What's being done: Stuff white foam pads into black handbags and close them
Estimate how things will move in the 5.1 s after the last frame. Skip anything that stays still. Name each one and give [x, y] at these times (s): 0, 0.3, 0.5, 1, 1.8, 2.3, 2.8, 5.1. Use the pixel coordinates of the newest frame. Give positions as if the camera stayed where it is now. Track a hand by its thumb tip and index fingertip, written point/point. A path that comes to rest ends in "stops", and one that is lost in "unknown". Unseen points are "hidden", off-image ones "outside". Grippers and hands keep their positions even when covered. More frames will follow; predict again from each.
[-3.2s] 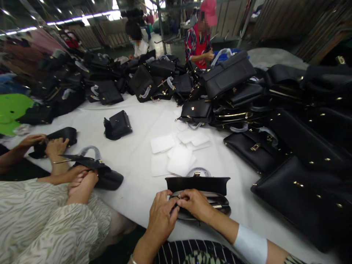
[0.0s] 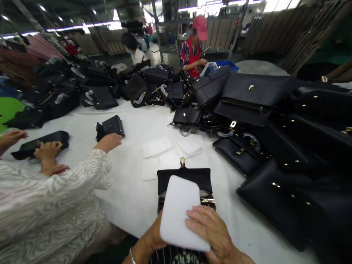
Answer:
black handbag with gold clasp: [186, 191] [186, 191] [186, 191] [186, 191] [184, 192] [183, 195] [177, 199] [180, 200]
white foam pad: [183, 213] [174, 216] [174, 214] [179, 214] [205, 179] [181, 205] hidden [175, 206]
right hand: [196, 244]/[187, 224] [187, 246]/[179, 230] [183, 235]/[183, 239] [187, 233]/[187, 202] [212, 190]/[211, 184] [198, 210]/[188, 204] [179, 207]/[178, 199] [187, 216]/[184, 216]

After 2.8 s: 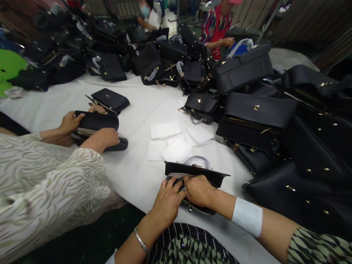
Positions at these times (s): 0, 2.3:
left hand: [179, 197]/[184, 198] [177, 194]/[179, 189]
right hand: [186, 193]/[185, 184] [192, 201]/[189, 201]

